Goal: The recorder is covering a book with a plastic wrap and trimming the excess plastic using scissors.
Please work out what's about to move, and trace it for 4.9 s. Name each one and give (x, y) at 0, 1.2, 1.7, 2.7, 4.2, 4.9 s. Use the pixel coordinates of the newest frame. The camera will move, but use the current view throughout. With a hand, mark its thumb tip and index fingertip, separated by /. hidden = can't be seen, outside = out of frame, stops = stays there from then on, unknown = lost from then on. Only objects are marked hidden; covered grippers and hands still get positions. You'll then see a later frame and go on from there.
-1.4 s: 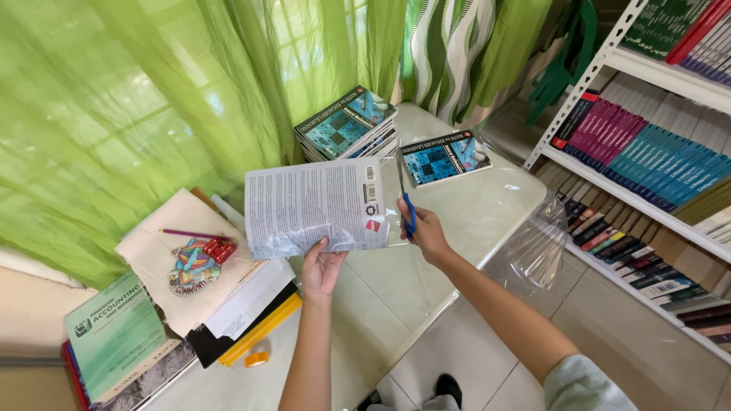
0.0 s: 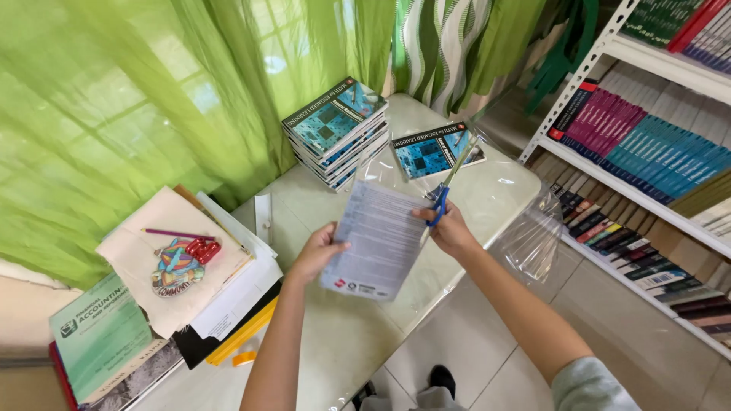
math textbook in clear plastic wrap: (376, 241) (355, 200) (356, 231) (354, 247) (388, 214) (317, 256)
blue-handled scissors: (448, 183) (463, 199) (427, 200) (392, 220) (468, 180) (403, 227)
left hand: (350, 247)/(354, 232) (336, 224)/(336, 207) (330, 234)/(331, 220) (352, 230)/(326, 214) (369, 289)/(364, 286) (322, 223)/(338, 220)
right hand: (416, 215)/(420, 203) (460, 198)/(443, 206) (418, 234)/(424, 218) (395, 225)/(393, 247) (431, 208)/(445, 201) (381, 243)/(378, 244)

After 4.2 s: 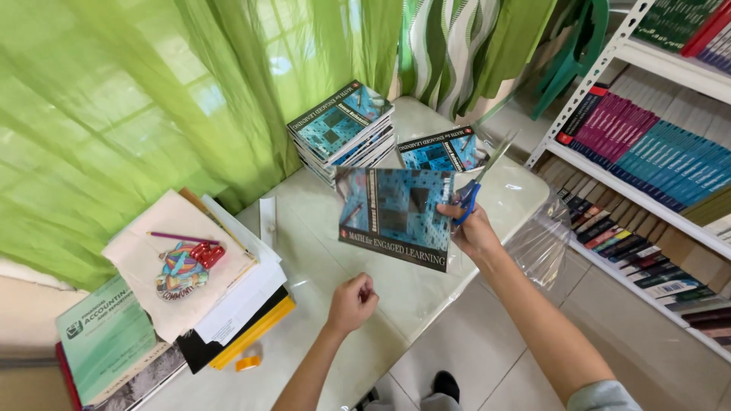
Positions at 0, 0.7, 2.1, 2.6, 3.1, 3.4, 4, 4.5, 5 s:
math textbook in clear plastic wrap: (394, 217) (321, 259) (310, 194) (285, 179) (284, 177) (288, 176) (285, 177) (305, 191) (316, 202)
blue-handled scissors: (476, 183) (409, 230) (439, 236) (420, 258) (415, 247) (413, 245) (417, 247) (414, 234) (404, 224)
left hand: (374, 293)/(369, 291) (327, 226)/(343, 223) (313, 234)/(303, 214) (291, 222)/(290, 205) (291, 222)/(288, 203) (294, 222)/(292, 204) (294, 222)/(293, 204) (331, 235)/(329, 212) (346, 236)/(343, 216)
right hand: (438, 210)/(452, 204) (386, 246)/(383, 247) (445, 246)/(437, 251) (425, 274)/(435, 289) (419, 267)/(434, 278) (417, 265)/(429, 278) (420, 267)/(433, 283) (408, 257)/(417, 272) (397, 246)/(410, 261)

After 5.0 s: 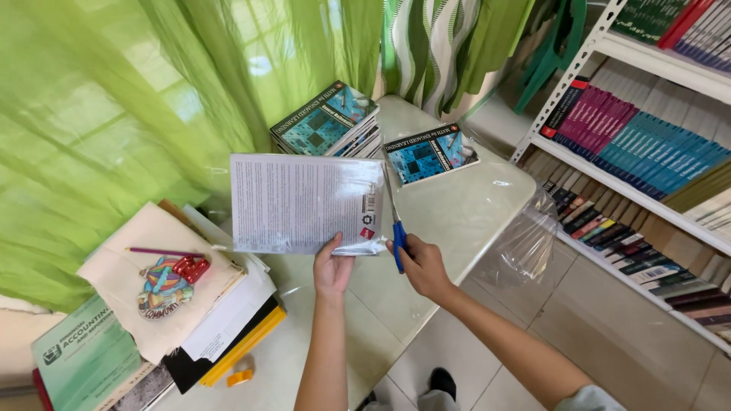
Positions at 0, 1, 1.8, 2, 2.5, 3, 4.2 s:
math textbook in clear plastic wrap: (307, 204) (279, 205) (282, 214) (277, 224) (272, 236) stops
blue-handled scissors: (396, 223) (385, 224) (403, 234) (404, 238) (412, 251) (415, 260) (432, 272)
left hand: (339, 237)/(335, 217) (327, 228)/(324, 206) (326, 221)/(321, 198) (323, 221)/(319, 198) (289, 202)/(290, 211) (273, 206)/(290, 210) (254, 203)/(285, 195)
right hand: (391, 245)/(404, 259) (382, 243)/(394, 267) (400, 252)/(408, 275) (406, 258)/(414, 279) (415, 274)/(426, 295) (421, 282)/(432, 303) (442, 294)/(464, 313)

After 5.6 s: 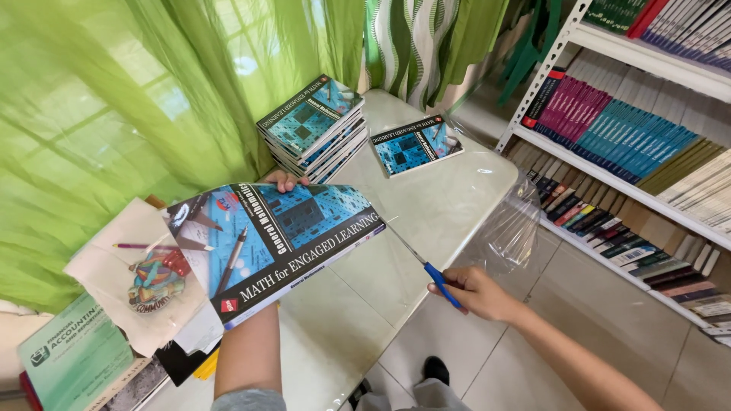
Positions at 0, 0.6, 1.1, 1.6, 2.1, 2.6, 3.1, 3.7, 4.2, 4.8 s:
math textbook in clear plastic wrap: (268, 241) (278, 239) (344, 220) (358, 219) (359, 236) (351, 225) (356, 174) (349, 206) (365, 211) (331, 214)
blue-handled scissors: (425, 264) (442, 233) (393, 186) (414, 187) (444, 174) (417, 177) (448, 154) (461, 187) (427, 183) (426, 174)
left hand: (258, 212)/(279, 190) (262, 214)/(291, 205) (331, 249)/(332, 236) (338, 231)/(334, 214) (333, 238)/(334, 215) (323, 227)/(329, 208) (359, 237)/(377, 227) (306, 224)/(313, 210) (324, 223)/(335, 218) (341, 246)/(344, 230)
right hand: (430, 287)/(444, 304) (438, 253)/(442, 267) (374, 221)/(388, 211) (392, 210)/(406, 208) (412, 189)/(423, 189) (396, 210)/(390, 191) (408, 181)/(407, 158) (476, 167)/(436, 177) (409, 209)/(406, 210) (429, 197)/(419, 195)

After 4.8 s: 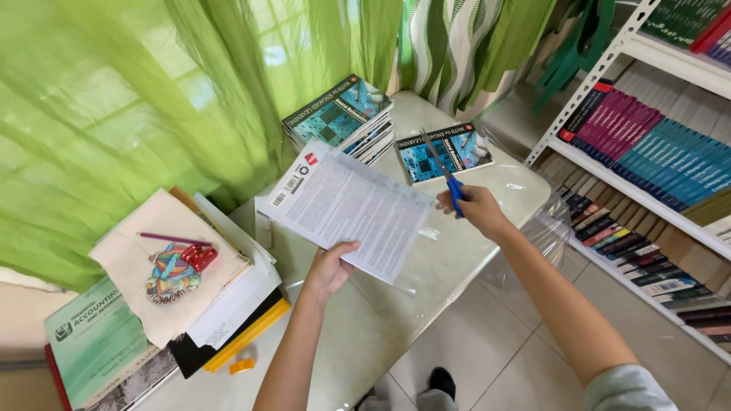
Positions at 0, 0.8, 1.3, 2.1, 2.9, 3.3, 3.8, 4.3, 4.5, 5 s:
math textbook in clear plastic wrap: (347, 210) (329, 220) (328, 219) (359, 235) (348, 225) (322, 216) (281, 206) (266, 203) stops
blue-handled scissors: (448, 177) (431, 261) (431, 260) (428, 207) (427, 187) (438, 185) (414, 274) (393, 251) (391, 257) (383, 244)
left hand: (355, 244)/(359, 228) (349, 257)/(347, 243) (348, 255)/(347, 241) (350, 266)/(357, 257) (354, 272)/(352, 257) (339, 256)/(340, 241) (314, 227)/(309, 212) (308, 220)/(299, 204) stops
right hand: (449, 201)/(439, 198) (442, 274)/(448, 260) (441, 279)/(452, 283) (415, 234)/(423, 230) (418, 222)/(425, 214) (432, 209)/(432, 209) (418, 284)/(413, 302) (401, 259)/(391, 284) (398, 265)/(393, 293) (389, 253)/(383, 281)

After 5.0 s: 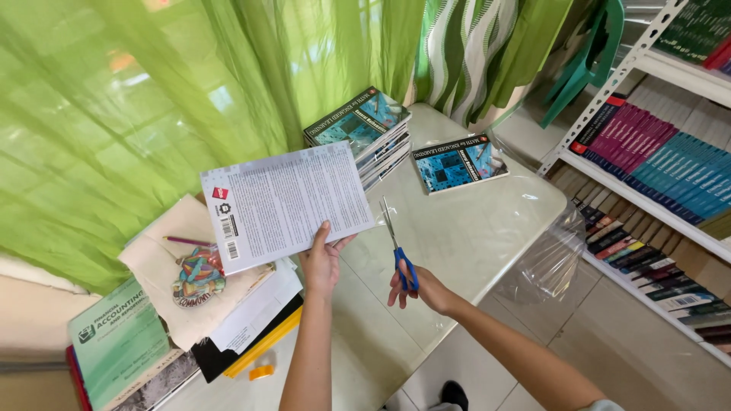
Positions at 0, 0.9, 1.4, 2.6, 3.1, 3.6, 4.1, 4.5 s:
math textbook in clear plastic wrap: (289, 207) (292, 202) (297, 202) (306, 204) (311, 208) (318, 213) (324, 216) (324, 218)
blue-handled scissors: (397, 249) (400, 249) (402, 235) (405, 227) (406, 225) (409, 218) (411, 207) (409, 208)
left hand: (326, 224)/(319, 211) (324, 222)/(320, 208) (330, 223)/(325, 208) (336, 225)/(332, 210) (340, 228)/(337, 215) (347, 234)/(343, 220) (350, 241)/(348, 225) (351, 241)/(349, 226)
right hand: (404, 257)/(397, 285) (407, 257)/(404, 286) (406, 244)/(402, 271) (410, 234)/(406, 265) (405, 237)/(407, 261) (409, 228)/(410, 255) (418, 214)/(409, 244) (410, 218)/(408, 245)

